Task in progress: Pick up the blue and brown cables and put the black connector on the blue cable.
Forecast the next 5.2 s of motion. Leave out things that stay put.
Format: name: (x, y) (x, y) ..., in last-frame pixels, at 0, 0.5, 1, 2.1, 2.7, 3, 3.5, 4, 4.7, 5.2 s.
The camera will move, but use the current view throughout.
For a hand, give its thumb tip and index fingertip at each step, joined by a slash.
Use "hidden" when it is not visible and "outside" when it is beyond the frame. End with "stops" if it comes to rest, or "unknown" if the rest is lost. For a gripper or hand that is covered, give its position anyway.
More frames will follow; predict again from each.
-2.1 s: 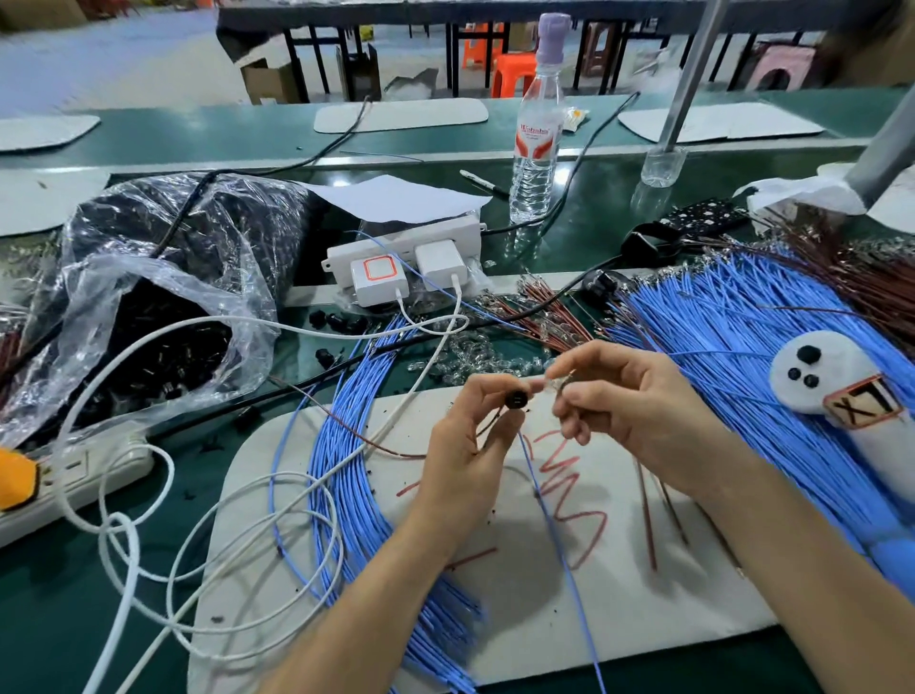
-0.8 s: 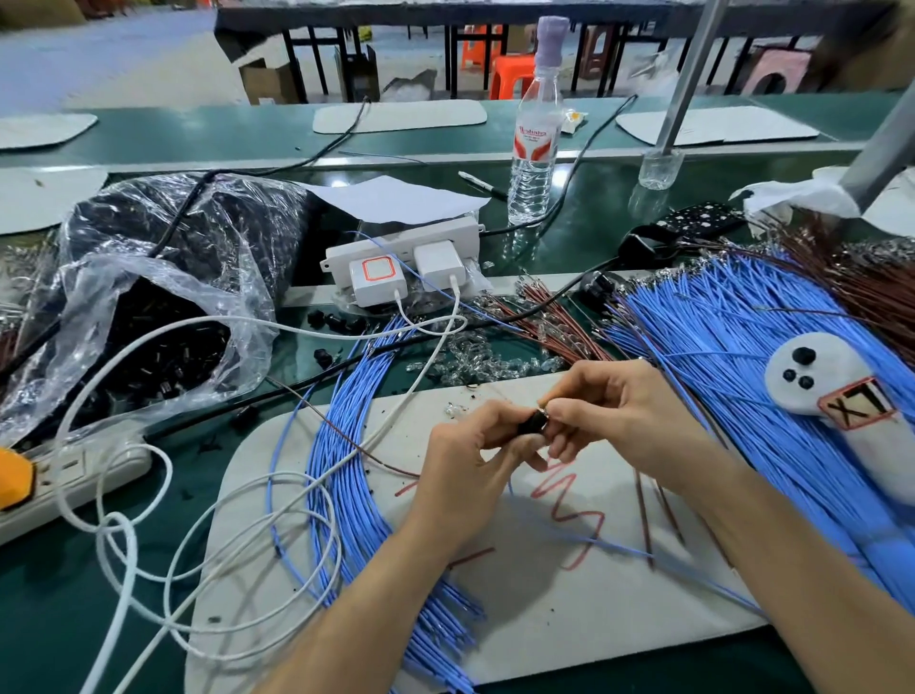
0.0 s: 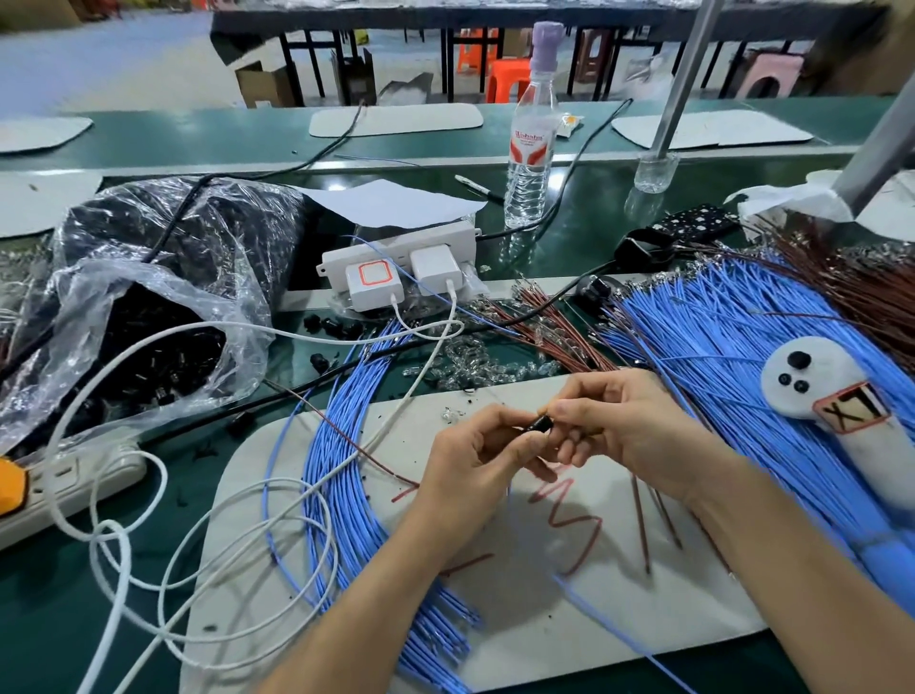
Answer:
small black connector: (539, 425) (521, 421) (523, 430) (527, 420) (528, 426) (528, 433) (542, 444) (552, 434) (538, 421) (521, 429)
single blue cable: (569, 592) (523, 604) (473, 579) (547, 549) (570, 553) (569, 574) (522, 581) (516, 573) (506, 563) (493, 575)
single brown cable: (365, 454) (362, 456) (366, 447) (388, 446) (382, 464) (376, 470) (379, 458) (379, 453) (375, 461) (371, 466)
left hand: (543, 440)/(545, 427) (520, 425)/(534, 427) (529, 433)/(538, 438) (531, 432)/(535, 409) (535, 436)/(536, 416) (537, 444)/(534, 426) (557, 455)/(549, 443) (550, 450)/(556, 434) (535, 423)/(538, 417) (534, 427)/(542, 428)
right hand: (548, 413)/(549, 423) (528, 414)/(530, 418) (529, 426)/(535, 434) (556, 416)/(563, 403) (553, 424)/(551, 416) (551, 429)/(548, 426) (560, 430)/(547, 431) (565, 408)/(509, 448) (544, 412)/(521, 449) (530, 416)/(531, 445)

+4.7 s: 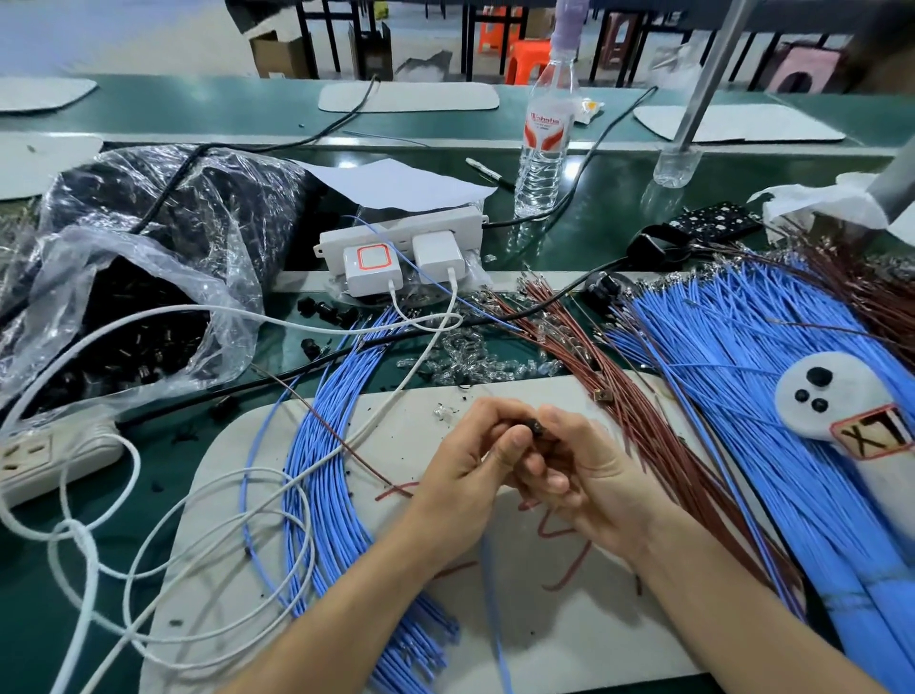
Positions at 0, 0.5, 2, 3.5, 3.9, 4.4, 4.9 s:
small black connector: (533, 426) (514, 434) (515, 431) (509, 421) (514, 424) (518, 431) (523, 440)
single blue cable: (489, 575) (474, 586) (454, 582) (457, 583) (481, 570) (483, 578) (436, 593)
single brown cable: (357, 458) (353, 463) (348, 468) (356, 463) (373, 442) (373, 446) (358, 464)
tiny clear insert with metal leads: hidden hidden hidden (564, 403) (542, 417) (536, 428) (537, 430)
left hand: (530, 428)/(533, 421) (528, 432)/(537, 432) (514, 438)/(528, 449) (518, 429)/(529, 419) (515, 436)/(528, 418) (525, 435)/(530, 422) (531, 448)/(535, 439)
right hand: (539, 419)/(513, 455) (524, 421)/(523, 452) (529, 434)/(519, 417) (565, 404)/(571, 397) (554, 423)/(545, 409) (542, 431)/(533, 420) (543, 432)/(532, 421)

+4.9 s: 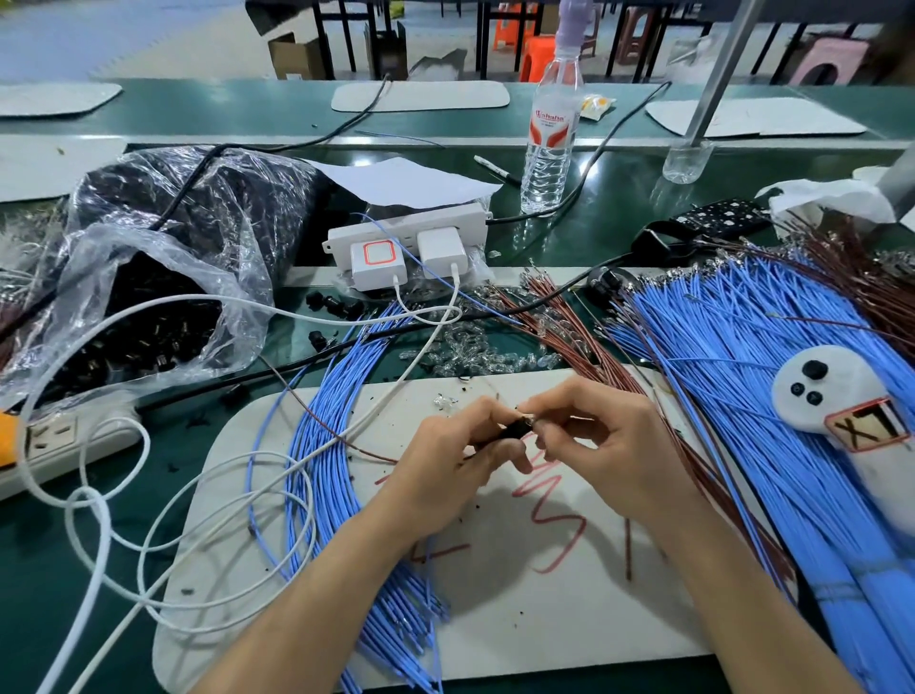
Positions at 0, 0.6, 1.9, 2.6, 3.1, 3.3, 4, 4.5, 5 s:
small black connector: (516, 429) (519, 426) (513, 416) (497, 407) (511, 404) (514, 405) (528, 408) (520, 413) (529, 413)
single blue cable: (429, 572) (429, 571) (431, 570) (445, 561) (434, 557) (428, 562) (454, 548) (452, 555) (445, 559)
single brown cable: (357, 449) (356, 441) (355, 447) (360, 430) (362, 441) (364, 439) (375, 429) (366, 425) (367, 424)
tiny clear insert with metal leads: (529, 419) (534, 421) (529, 413) (521, 409) (535, 399) hidden hidden hidden hidden
left hand: (524, 437)/(527, 428) (529, 437)/(531, 426) (509, 425)/(526, 409) (493, 416)/(515, 401) (515, 413)/(509, 392) (517, 415)/(512, 390) (499, 410)/(506, 396) (500, 418)/(501, 417) (509, 415)/(513, 413)
right hand: (536, 422)/(523, 410) (536, 408)/(526, 406) (532, 399)/(533, 409) (525, 411)/(527, 400) (542, 386)/(541, 393) (528, 407)/(521, 395) (512, 417)/(520, 399) (498, 425)/(507, 403) (509, 420)/(518, 403)

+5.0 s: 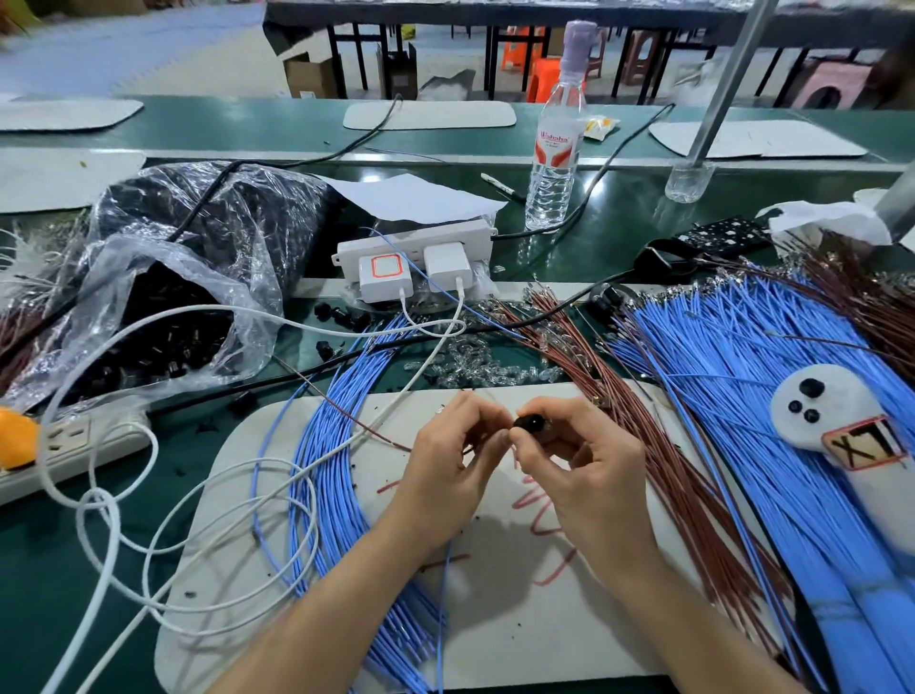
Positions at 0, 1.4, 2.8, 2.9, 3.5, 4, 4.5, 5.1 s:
small black connector: (530, 424) (526, 423) (531, 444) (536, 446) (527, 428) (506, 413) (520, 424) (519, 423)
single blue cable: (446, 567) (446, 545) (441, 558) (443, 561) (449, 563) (460, 536) (485, 535) (484, 544)
single brown cable: (372, 432) (376, 414) (385, 408) (386, 412) (389, 404) (375, 398) stops
left hand: (511, 426)/(514, 424) (521, 433)/(522, 390) (528, 428)/(530, 432) (529, 428)/(528, 431) (524, 431)/(540, 387) (514, 420)/(526, 396) (525, 429)/(532, 397) (518, 429)/(530, 402)
right hand: (511, 430)/(519, 414) (504, 432)/(521, 424) (510, 444)/(526, 429) (509, 445)/(531, 430) (513, 436)/(526, 417) (488, 443)/(513, 434) (513, 439)/(510, 428) (509, 439)/(516, 432)

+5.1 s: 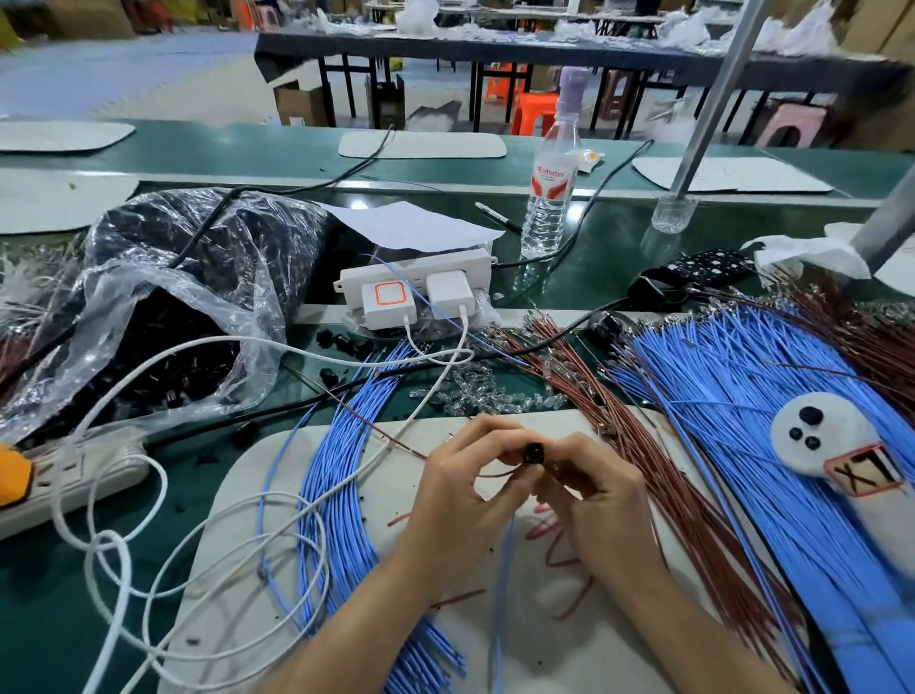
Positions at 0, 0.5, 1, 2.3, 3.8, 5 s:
small black connector: (533, 454) (528, 450) (542, 450) (528, 442) (517, 439) (521, 449)
single blue cable: (503, 580) (500, 573) (479, 588) (530, 559) (488, 586) (490, 592)
single brown cable: (386, 435) (387, 435) (388, 464) (383, 453) (379, 461) (376, 469)
left hand: (534, 460)/(546, 433) (534, 456)/(535, 438) (547, 455)/(548, 439) (536, 447)/(536, 432) (527, 444)/(525, 431) (527, 448)/(535, 440)
right hand: (522, 469)/(530, 462) (528, 462)/(527, 462) (536, 468)/(529, 469) (527, 459)/(525, 467) (513, 472)/(514, 466) (514, 472)/(511, 468)

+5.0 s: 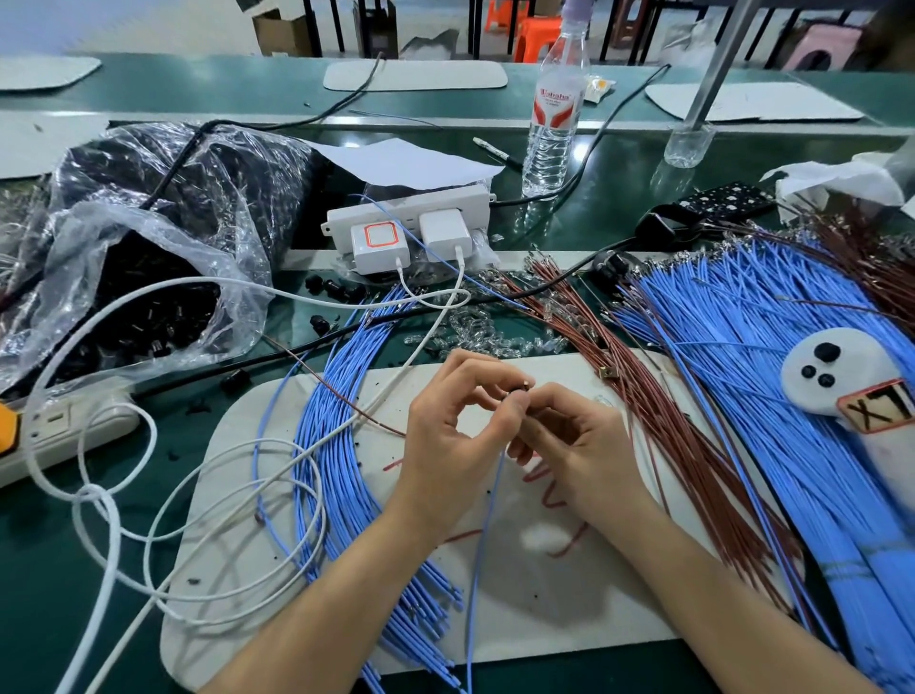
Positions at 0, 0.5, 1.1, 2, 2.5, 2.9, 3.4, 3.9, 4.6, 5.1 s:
small black connector: (516, 391) (519, 390) (535, 395) (537, 400) (536, 398) (521, 385) (532, 391) (537, 404) (549, 425) (549, 423)
single blue cable: (483, 532) (485, 531) (488, 537) (483, 543) (478, 547) (475, 533) (451, 547) (435, 574) (424, 594) (425, 601)
single brown cable: (365, 414) (367, 416) (379, 393) (382, 395) (386, 386) (382, 383) (384, 387) (370, 428) stops
tiny clear insert with metal leads: hidden hidden hidden hidden hidden (546, 371) (555, 385) (552, 398) (564, 418) (560, 416)
left hand: (522, 389)/(530, 381) (525, 393)/(534, 379) (542, 400)/(546, 363) (543, 405)/(546, 380) (540, 404)/(554, 377) (520, 401)/(535, 364) (531, 399)/(540, 367) (543, 415)/(541, 390) (555, 439)/(556, 424) (552, 434)/(549, 427)
right hand: (509, 415)/(507, 411) (509, 414)/(508, 409) (525, 400)/(522, 388) (521, 406)/(526, 411) (531, 408)/(532, 420) (558, 373)/(547, 354) (563, 372)/(558, 370) (551, 388)/(559, 395) (561, 405)/(566, 417) (555, 404)/(565, 417)

